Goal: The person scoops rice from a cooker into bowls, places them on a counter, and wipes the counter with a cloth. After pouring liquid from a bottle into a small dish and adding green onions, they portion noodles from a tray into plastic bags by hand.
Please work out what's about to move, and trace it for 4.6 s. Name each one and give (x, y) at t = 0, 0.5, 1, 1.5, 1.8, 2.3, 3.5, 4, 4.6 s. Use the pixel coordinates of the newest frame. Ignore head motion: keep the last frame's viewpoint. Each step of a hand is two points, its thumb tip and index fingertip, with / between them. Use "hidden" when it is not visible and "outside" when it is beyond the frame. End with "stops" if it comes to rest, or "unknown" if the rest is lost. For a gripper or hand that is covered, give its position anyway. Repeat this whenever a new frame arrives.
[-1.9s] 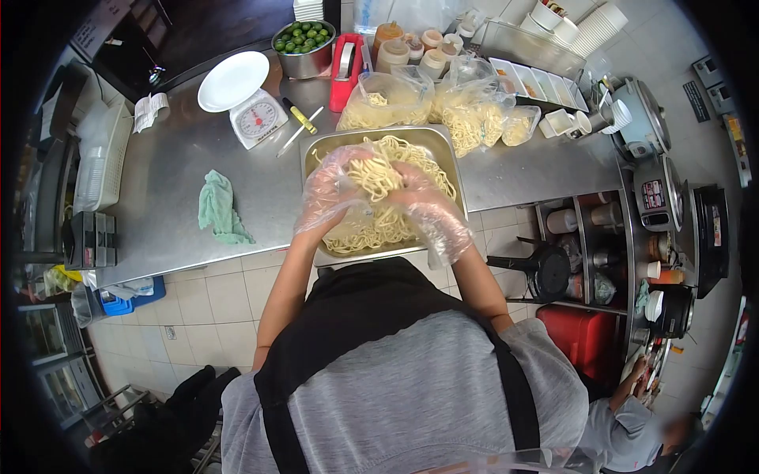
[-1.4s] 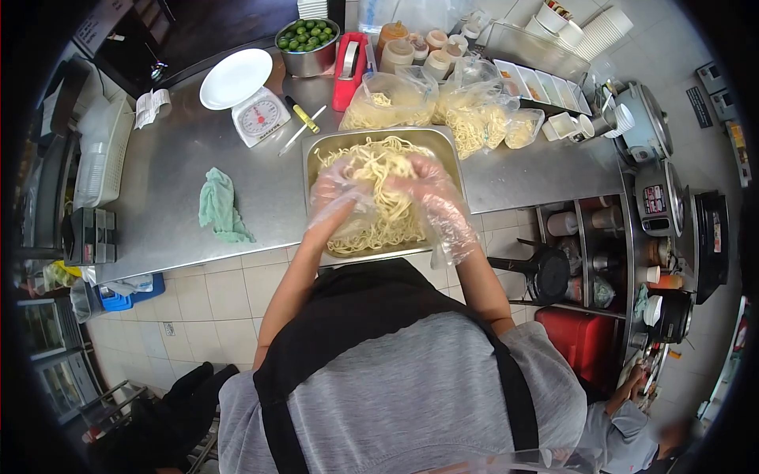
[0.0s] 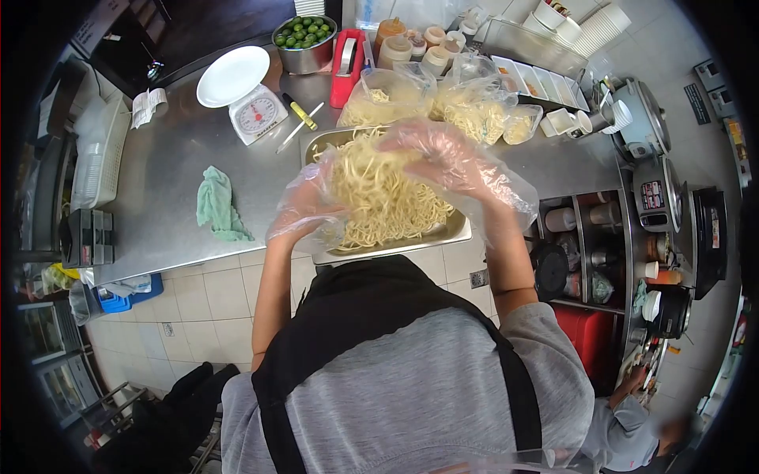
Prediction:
bunch of yellow noodles: (370, 175) (390, 174) (398, 166) (379, 191) (389, 158) (415, 139) (390, 151) (382, 173) (379, 157)
clear plastic bag: (306, 207) (343, 201) (321, 200) (338, 207) (330, 186) (326, 165) (304, 181) (306, 187) (325, 185)
left hand: (350, 212)/(333, 155) (368, 196)/(361, 160) (348, 193)/(350, 156) (362, 198)/(355, 171) (375, 179)/(371, 136) (392, 171)/(389, 105) (343, 179)/(335, 127) (342, 184)/(339, 142) (371, 179)/(364, 146)
right hand: (408, 169)/(393, 141) (399, 183)/(403, 155) (422, 167)/(415, 123) (379, 203)/(367, 164) (395, 169)/(397, 130) (423, 160)/(429, 99) (416, 167)/(407, 119) (411, 174)/(401, 138) (388, 167)/(378, 142)

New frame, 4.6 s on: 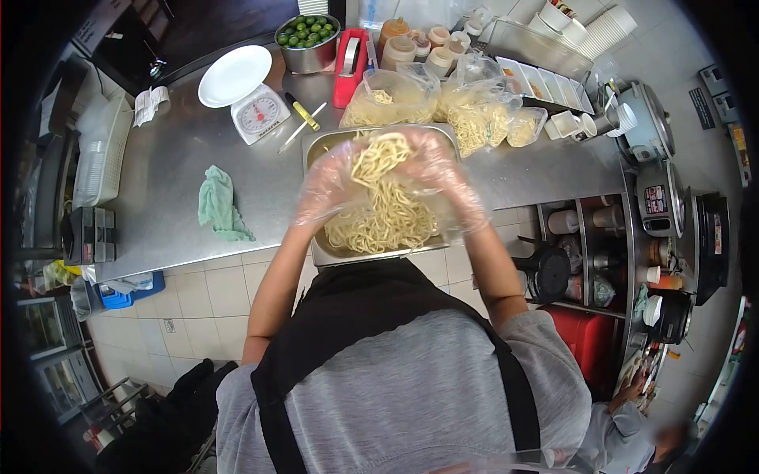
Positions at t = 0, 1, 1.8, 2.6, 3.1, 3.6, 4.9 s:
bunch of yellow noodles: (381, 160) (386, 191) (385, 196) (424, 128) (402, 146) (413, 153) (396, 169)
clear plastic bag: (326, 187) (339, 200) (325, 212) (328, 129) (330, 142) (316, 177) (318, 164)
left hand: (372, 182)/(366, 149) (360, 208)/(350, 164) (357, 219)/(364, 182) (393, 117)/(396, 93) (386, 139)/(390, 98) (354, 180)/(350, 141) (352, 163)/(351, 126)
right hand: (389, 170)/(380, 144) (399, 182)/(402, 152) (421, 217)/(404, 182) (435, 105)/(434, 81) (422, 164)/(413, 119) (436, 146)/(430, 125) (411, 171)/(394, 132)

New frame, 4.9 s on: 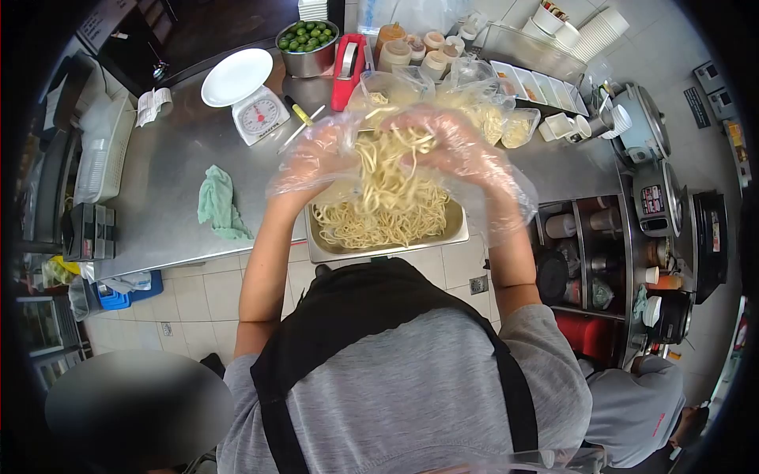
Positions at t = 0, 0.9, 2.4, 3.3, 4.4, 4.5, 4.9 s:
bunch of yellow noodles: (390, 164) (391, 146) (382, 153) (376, 182) (370, 190) stops
clear plastic bag: (315, 160) (331, 175) (326, 176) (346, 209) (362, 162) (360, 180) (389, 176)
left hand: (349, 159)/(347, 124) (378, 181)/(365, 120) (358, 163)/(357, 132) (364, 206)/(381, 184) (339, 164)/(321, 143) (370, 180)/(342, 150) (416, 223)/(380, 161)
right hand: (404, 163)/(388, 126) (391, 165)/(400, 112) (390, 148)/(388, 129) (405, 209)/(385, 170) (408, 155)/(416, 136) (379, 185)/(381, 163) (374, 194)/(378, 160)

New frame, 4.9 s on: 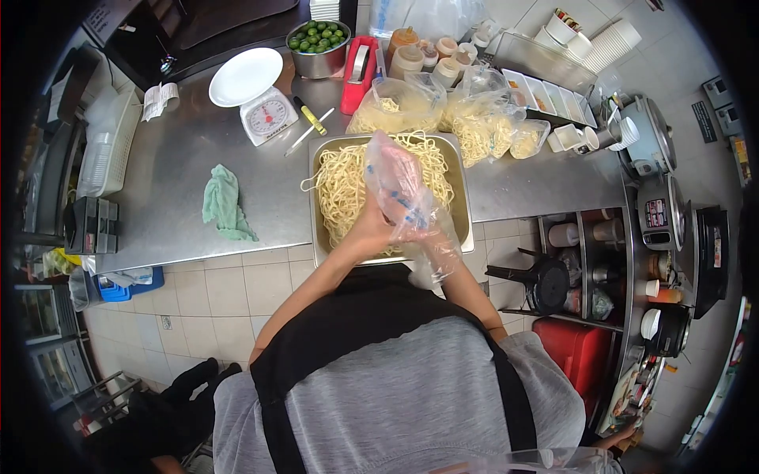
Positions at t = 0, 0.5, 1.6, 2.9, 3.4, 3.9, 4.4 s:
bunch of yellow noodles: (370, 197) (370, 197) (370, 197) (383, 195) (419, 121) (394, 163) (390, 184)
clear plastic bag: (398, 187) (398, 175) (395, 187) (266, 171) (239, 180) (242, 188) (249, 183)
left hand: (424, 236)/(390, 171) (426, 235)/(415, 194) (383, 161)/(360, 134) (260, 205)/(254, 175) (238, 215)/(229, 188) (242, 221)/(234, 194) (248, 213)/(239, 189)
right hand: (384, 205)/(388, 170) (414, 130)/(371, 114) (533, 199)/(507, 148) (373, 218)/(376, 158) (447, 103)/(446, 76) (412, 175)/(394, 144) (396, 192)/(392, 161)

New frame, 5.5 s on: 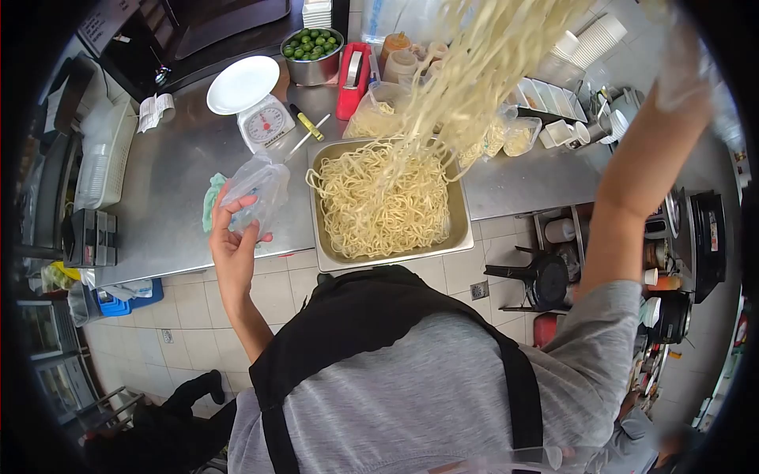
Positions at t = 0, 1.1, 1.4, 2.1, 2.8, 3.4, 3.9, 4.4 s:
bunch of yellow noodles: (480, 65) (398, 170) (453, 101) (475, 71) (402, 185) (413, 132) hidden hidden
clear plastic bag: (256, 193) (282, 182) (259, 184) (260, 185) (280, 184) (251, 194) hidden hidden
left hand: (253, 224)/(252, 196) (274, 212)/(276, 181) (254, 215)/(253, 185) (251, 217)/(252, 185) (270, 213)/(271, 185) (244, 225)/(245, 196) unknown
right hand: (577, 32)/outside (416, 174)/(398, 154) (471, 80)/(451, 38) outside (417, 214)/(398, 173) (439, 110)/(414, 97) unknown

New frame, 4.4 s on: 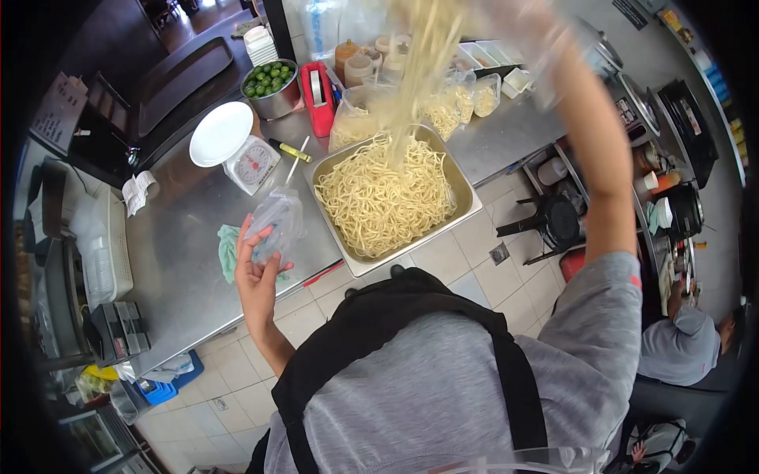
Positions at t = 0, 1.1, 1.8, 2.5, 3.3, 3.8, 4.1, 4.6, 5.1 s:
bunch of yellow noodles: hidden (381, 171) (360, 163) (306, 118) (340, 170) (349, 172) (366, 170) (322, 105) (327, 171)
clear plastic bag: hidden (313, 148) (353, 161) (287, 112) (331, 156) (343, 159) (359, 158) (310, 84) (318, 155)

